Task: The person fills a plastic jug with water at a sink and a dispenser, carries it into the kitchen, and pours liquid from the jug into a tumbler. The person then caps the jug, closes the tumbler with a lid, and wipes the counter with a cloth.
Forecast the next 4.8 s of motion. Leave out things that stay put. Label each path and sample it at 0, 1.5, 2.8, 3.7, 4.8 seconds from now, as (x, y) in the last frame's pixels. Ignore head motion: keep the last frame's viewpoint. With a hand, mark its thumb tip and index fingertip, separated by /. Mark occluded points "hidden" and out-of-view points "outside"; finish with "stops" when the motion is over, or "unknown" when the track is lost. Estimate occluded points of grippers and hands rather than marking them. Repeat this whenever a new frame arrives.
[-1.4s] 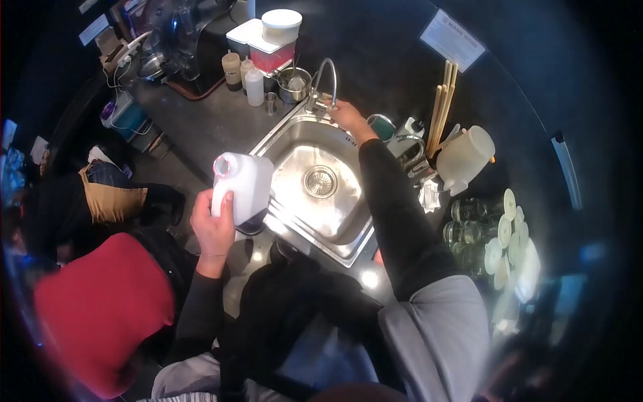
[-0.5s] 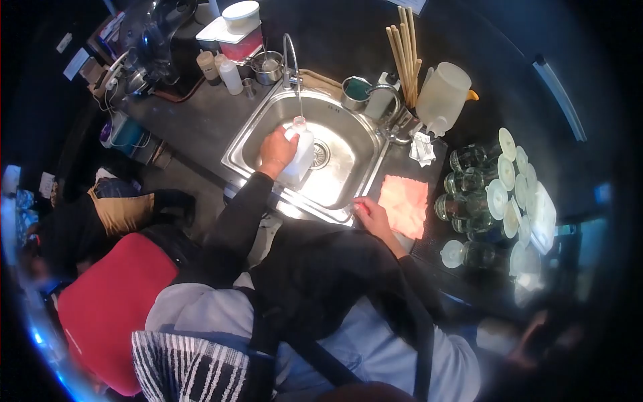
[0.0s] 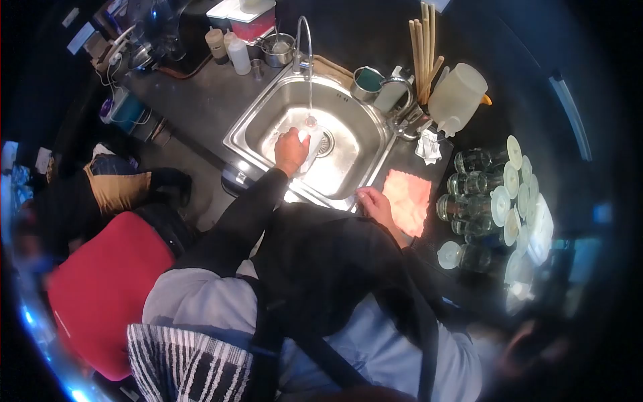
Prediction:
right hand: (360, 197)/(357, 196) (359, 194)/(356, 194) (359, 194)/(355, 194) (359, 195)/(356, 194) (333, 99)/(333, 89)

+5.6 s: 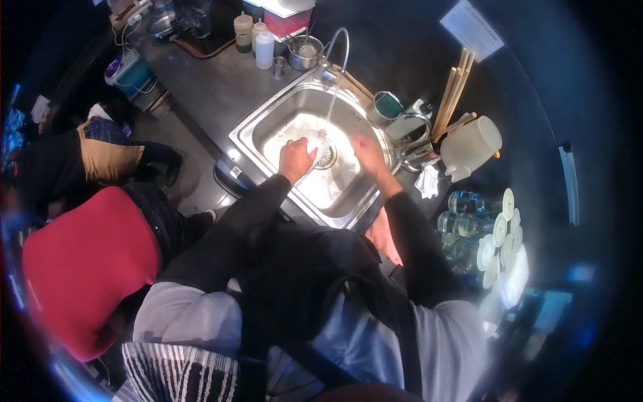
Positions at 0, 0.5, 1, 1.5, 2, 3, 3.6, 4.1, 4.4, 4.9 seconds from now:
right hand: (351, 142)/(349, 139) (357, 193)/(350, 193) (350, 197)/(347, 198) (354, 198)/(352, 196) stops

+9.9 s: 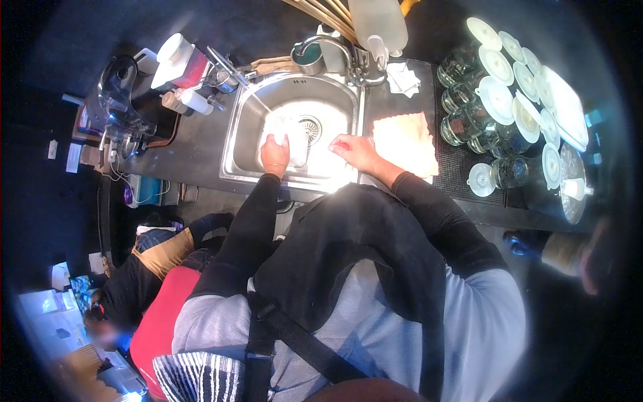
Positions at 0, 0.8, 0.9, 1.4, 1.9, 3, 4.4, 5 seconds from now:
white plastic jug: (292, 140) (292, 140) (292, 140) (286, 138) (282, 140) (296, 131) (580, 269) (581, 308)
red jug cap: (341, 145) (340, 144) (341, 143) (300, 81) hidden hidden hidden (524, 321)
left hand: (286, 136)/(275, 139) (286, 136)/(274, 138) (286, 136)/(274, 138) (286, 136)/(275, 139) (285, 136)/(276, 140) (289, 126)/(280, 120) (583, 263)/(585, 255) (588, 304)/(589, 298)
right hand: (330, 149)/(334, 147) (330, 149)/(334, 148) (332, 146)/(334, 147) (291, 82)/(297, 84) (250, 83)/(249, 74) (404, 197)/(407, 211) (509, 285)/(507, 289) (526, 319)/(523, 318)

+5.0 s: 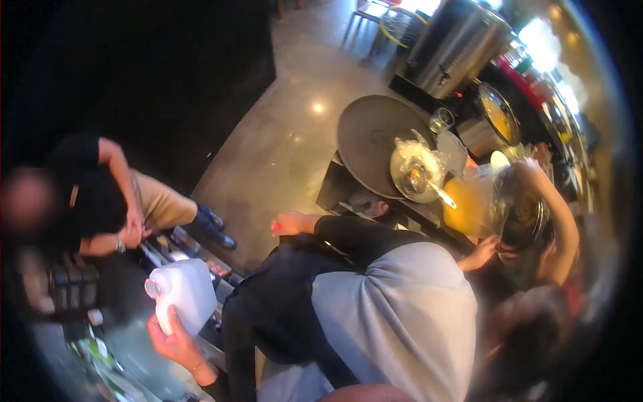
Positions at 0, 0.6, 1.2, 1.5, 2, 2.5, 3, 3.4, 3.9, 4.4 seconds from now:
white plastic jug: (184, 294) (242, 107) (345, 64) (390, 80) (402, 91) (409, 91) (420, 95) (425, 89) stops
left hand: (168, 308)/(165, 313) (233, 99)/(226, 98) (344, 53)/(341, 49) (393, 70)/(390, 66) (420, 87)/(418, 85) (423, 89)/(423, 86) (424, 95)/(422, 91) (424, 88)/(425, 85) stops
right hand: (275, 236)/(275, 231) (337, 152)/(348, 153) (345, 129)/(347, 131) (366, 115)/(370, 120) (439, 86)/(443, 88) (436, 70)/(445, 71) (459, 74)/(464, 83) (451, 106)/(450, 108) (381, 117)/(381, 117) (379, 118)/(378, 120)

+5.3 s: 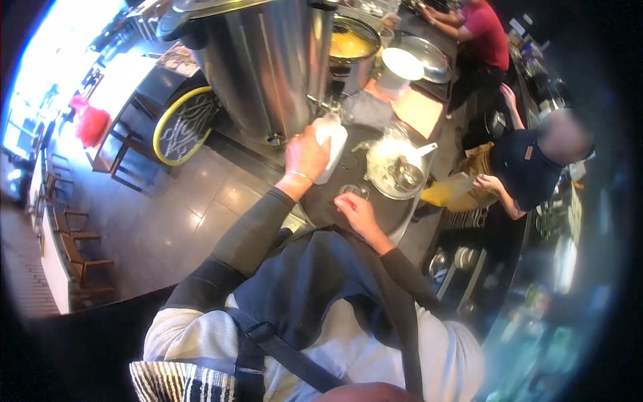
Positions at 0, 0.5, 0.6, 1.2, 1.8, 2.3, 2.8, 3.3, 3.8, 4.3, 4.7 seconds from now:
red jug cap: (341, 203) (345, 202) (345, 203) (344, 204) (345, 203) (367, 190) (575, 304) (431, 172) (340, 198) stops
right hand: (338, 203)/(337, 201) (338, 202)/(339, 201) (337, 204)/(338, 202) (337, 205)/(338, 203) (336, 205)/(338, 203) (380, 181)/(360, 177) unknown

